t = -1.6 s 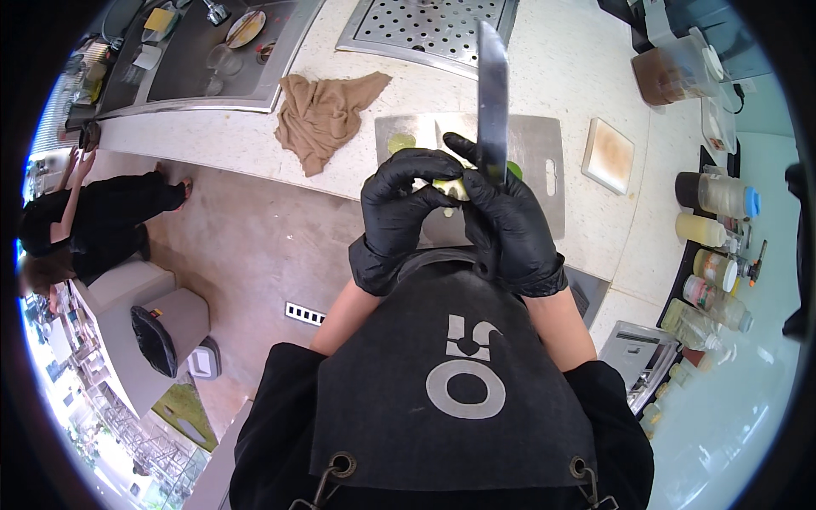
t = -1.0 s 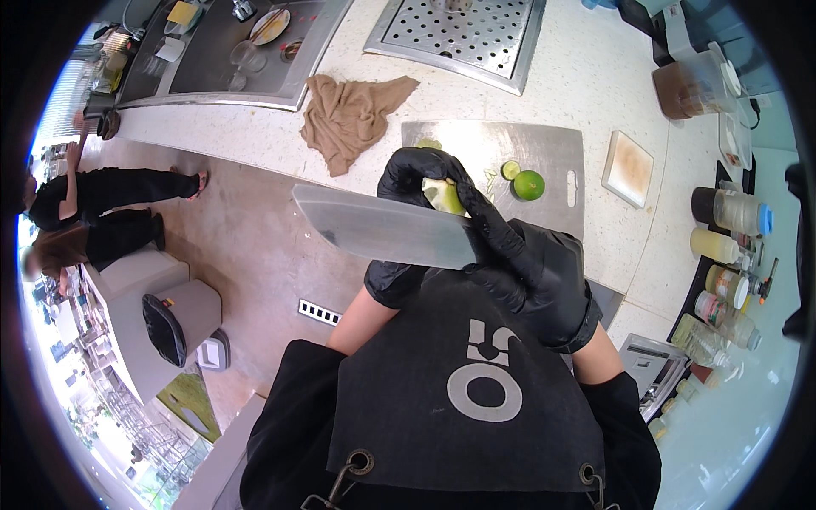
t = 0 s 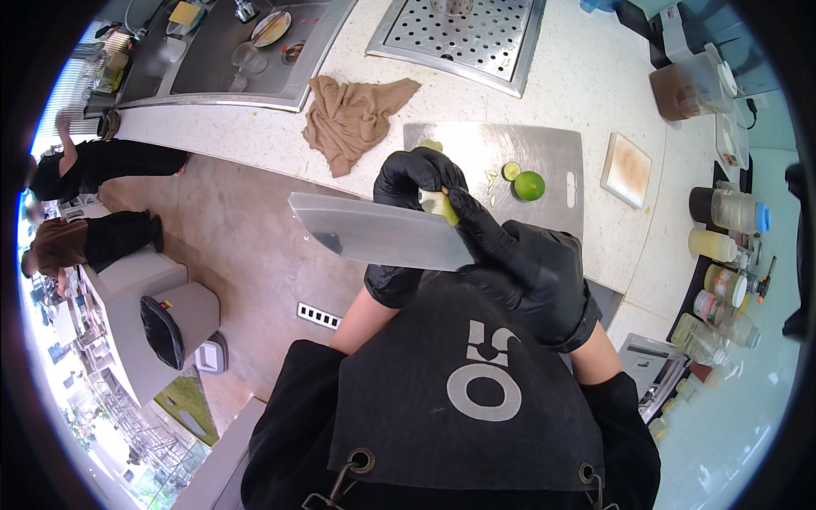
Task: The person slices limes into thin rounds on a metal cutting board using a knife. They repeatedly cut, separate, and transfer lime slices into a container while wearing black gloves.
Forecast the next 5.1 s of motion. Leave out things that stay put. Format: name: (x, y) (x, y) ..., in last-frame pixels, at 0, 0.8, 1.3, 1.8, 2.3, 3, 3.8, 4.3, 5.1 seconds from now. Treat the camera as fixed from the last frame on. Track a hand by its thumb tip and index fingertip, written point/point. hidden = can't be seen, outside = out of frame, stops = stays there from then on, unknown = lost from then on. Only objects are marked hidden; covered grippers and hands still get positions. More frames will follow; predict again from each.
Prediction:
kitchen knife with black handle: (408, 238) (439, 208) (413, 209) (441, 130) (479, 157) (502, 136) (380, 262) (378, 255) (386, 246)
trimmed lime slice: (440, 205) (468, 198) (446, 192) (466, 167) (416, 166) (416, 164) (399, 219) stops
left hand: (430, 220)/(424, 184) (463, 200)/(458, 187) (444, 194)/(440, 175) (467, 179)/(457, 155) (402, 173)/(409, 156) (408, 170)/(402, 156) (394, 243)/(389, 198) (386, 231)/(382, 199) (382, 215)/(383, 209)
right hand: (461, 278)/(459, 207) (480, 247)/(473, 185) (468, 241)/(455, 185) (475, 188)/(470, 144) (509, 197)/(496, 172) (515, 190)/(515, 157) (443, 298)/(431, 230) (443, 290)/(430, 221) (449, 284)/(433, 225)

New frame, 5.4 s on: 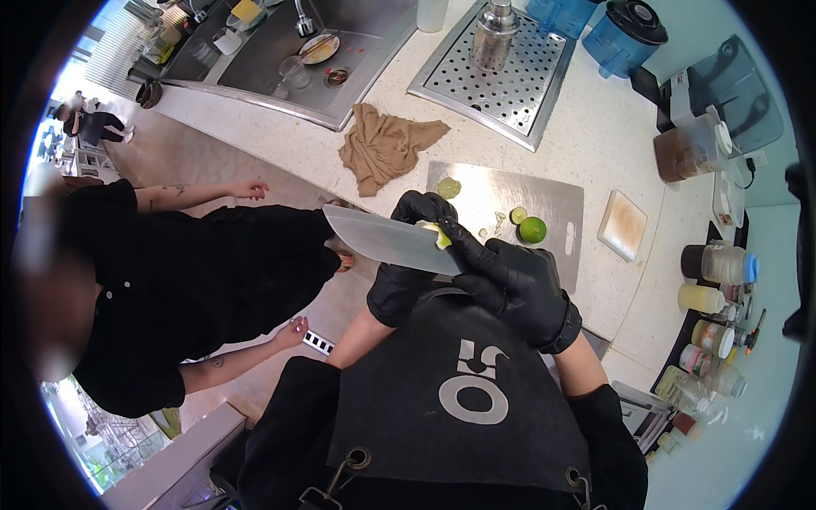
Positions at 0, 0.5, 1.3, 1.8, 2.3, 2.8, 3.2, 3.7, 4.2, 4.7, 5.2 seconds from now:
kitchen knife with black handle: (408, 246) (416, 221) (500, 212) (525, 196) (488, 205) (419, 222) (395, 257) (391, 267) (409, 271) (418, 241) (502, 208)
trimmed lime slice: (436, 235) (440, 224) (404, 190) (394, 210) (413, 201) (415, 215) (417, 231) (418, 243) (414, 248) (411, 256) (403, 210)
left hand: (432, 226)/(428, 222) (423, 216)/(429, 208) (390, 198)/(393, 182) (389, 213)/(393, 201) (411, 205)/(412, 196) (402, 208)/(389, 198) (414, 244)/(403, 220) (414, 256)/(404, 228) (410, 257)/(396, 238) (425, 240)/(410, 221) (395, 217)/(393, 197)
right hand: (458, 285)/(450, 234) (451, 276)/(451, 230) (511, 253)/(505, 226) (523, 235)/(535, 208) (495, 216)/(496, 191) (467, 268)/(459, 210) (441, 301)/(443, 234) (440, 305)/(437, 246) (452, 309)/(447, 249) (462, 278)/(460, 220) (520, 245)/(498, 222)

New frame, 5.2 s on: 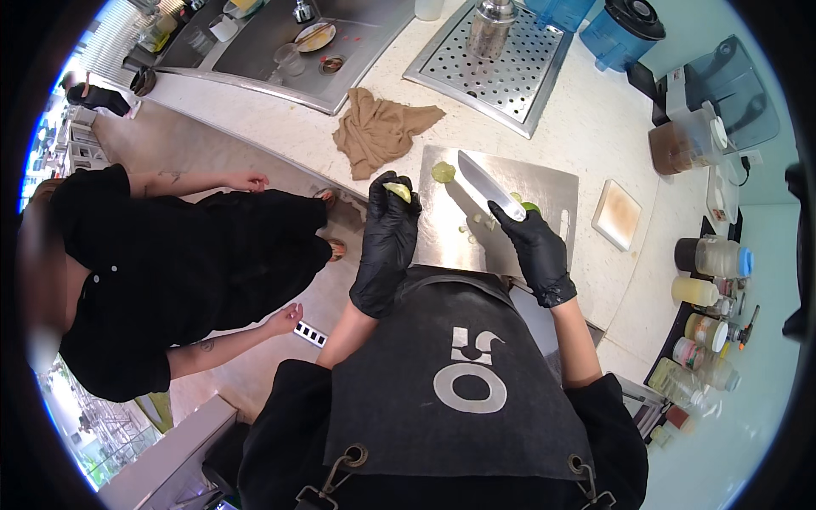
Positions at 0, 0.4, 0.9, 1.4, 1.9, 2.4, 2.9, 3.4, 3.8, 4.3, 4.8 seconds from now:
kitchen knife with black handle: (497, 193) (503, 170) (408, 255) (412, 256) (413, 245) (415, 235) (417, 227) (500, 194) (508, 223) (523, 261) (495, 234)
trimmed lime slice: (398, 191) (414, 200) (427, 229) (430, 227) (432, 221) (441, 221) (445, 211) (447, 206) (467, 183) stops
bunch of small lime trimmings: hidden hidden (488, 217) (488, 217) (488, 217) (488, 217) (488, 217) (488, 217) (488, 217) (506, 214) (486, 219)
left hand: (390, 198)/(389, 178) (410, 205)/(410, 191) (418, 237)/(419, 219) (419, 233)/(423, 216) (419, 225)/(418, 212) (438, 220)/(421, 209) (447, 223)/(438, 216) (441, 203)/(440, 195) (468, 182)/(472, 168) (484, 228)/(497, 212) (444, 281)/(447, 264)
right hand: (515, 230)/(493, 206) (514, 228)/(521, 191) (452, 297)/(452, 237) (456, 297)/(455, 235) (458, 286)/(456, 224) (459, 279)/(456, 215) (462, 272)/(459, 213) (514, 231)/(496, 204) (519, 259)/(534, 224) (530, 295)/(537, 271) (507, 264)/(508, 238)

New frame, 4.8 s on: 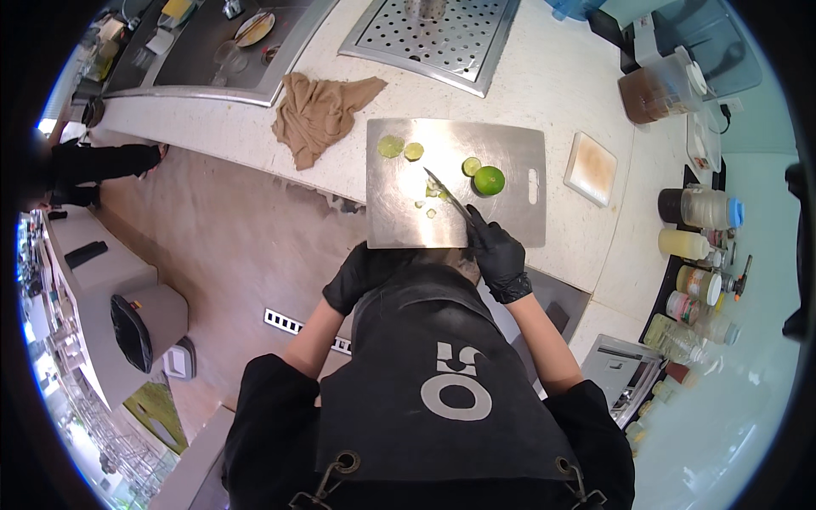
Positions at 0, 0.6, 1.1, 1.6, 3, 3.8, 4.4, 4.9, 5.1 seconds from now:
kitchen knife with black handle: (456, 204) (427, 257) (417, 267) (426, 211) (451, 208) stops
bunch of small lime trimmings: (433, 194) (388, 249) (395, 257) (397, 306) (633, 348) (670, 399) (660, 386) hidden hidden
left hand: (410, 261)/(410, 242) (413, 256)/(417, 226) (413, 267)/(415, 233) (415, 294)/(443, 287) (682, 349)/(682, 316) (667, 301)/(663, 285) (670, 299)/(665, 281) (620, 323)/(617, 313) (595, 348)/(588, 340)
right hand: (474, 234)/(471, 206) (445, 278)/(438, 255) (447, 285)/(436, 267) (457, 228)/(444, 208) (641, 346)/(645, 331) (677, 400)/(679, 395) (673, 397)/(676, 392) (675, 430)/(681, 429) (677, 395)/(686, 387)

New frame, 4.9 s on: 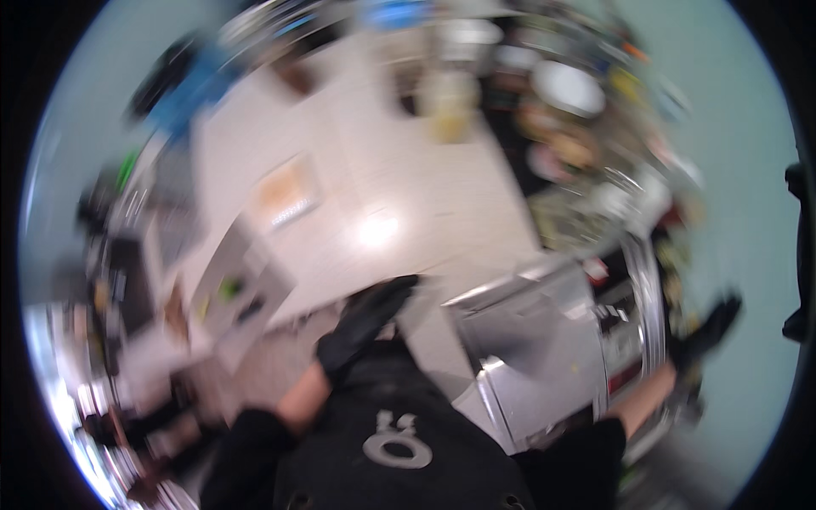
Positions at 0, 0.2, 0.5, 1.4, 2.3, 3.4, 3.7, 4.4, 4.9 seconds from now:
kitchen knife with black handle: (245, 316) (245, 316) (245, 316) (247, 309) (235, 306) (236, 303) (231, 294) stops
round lime slice: (227, 285) (227, 285) (227, 285) (200, 311) (240, 307) (240, 299) (245, 301) (241, 290) (240, 291)
left hand: (402, 299)/(414, 282) (406, 340)/(416, 329) (292, 358)/(293, 346) (200, 314)/(201, 305) (237, 308)/(239, 308) (241, 301)/(238, 298) (246, 302)/(242, 297) (241, 294)/(239, 290) (240, 293)/(240, 292)
right hand: (721, 310)/(733, 297) (611, 316)/(630, 284) (274, 306)/(262, 299) (268, 318)/(271, 297) (265, 318)/(245, 299) (268, 318)/(246, 300) (263, 311)/(242, 292) stops

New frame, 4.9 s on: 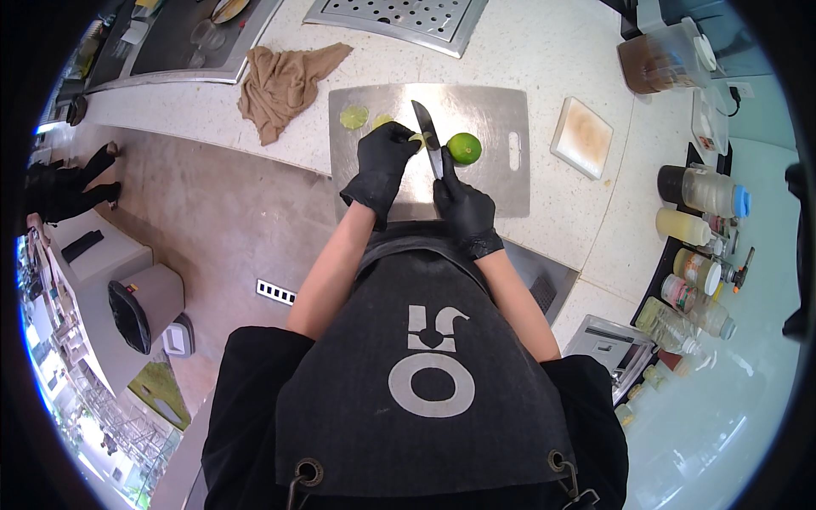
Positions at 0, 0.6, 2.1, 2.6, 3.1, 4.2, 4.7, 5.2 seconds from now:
kitchen knife with black handle: (432, 147) (442, 145) (448, 147) (444, 146) (434, 124) (445, 145) (439, 143) (440, 151)
left hand: (419, 143)/(409, 137) (420, 142)/(417, 135) (429, 137)/(425, 127) (429, 133)/(418, 126) stops
right hand: (439, 185)/(445, 147) (449, 187)/(453, 150) (453, 186)/(460, 150) (451, 187)/(457, 154) (441, 168)/(445, 131) (447, 181)/(457, 146) (445, 183)/(450, 148) (445, 192)/(450, 156)

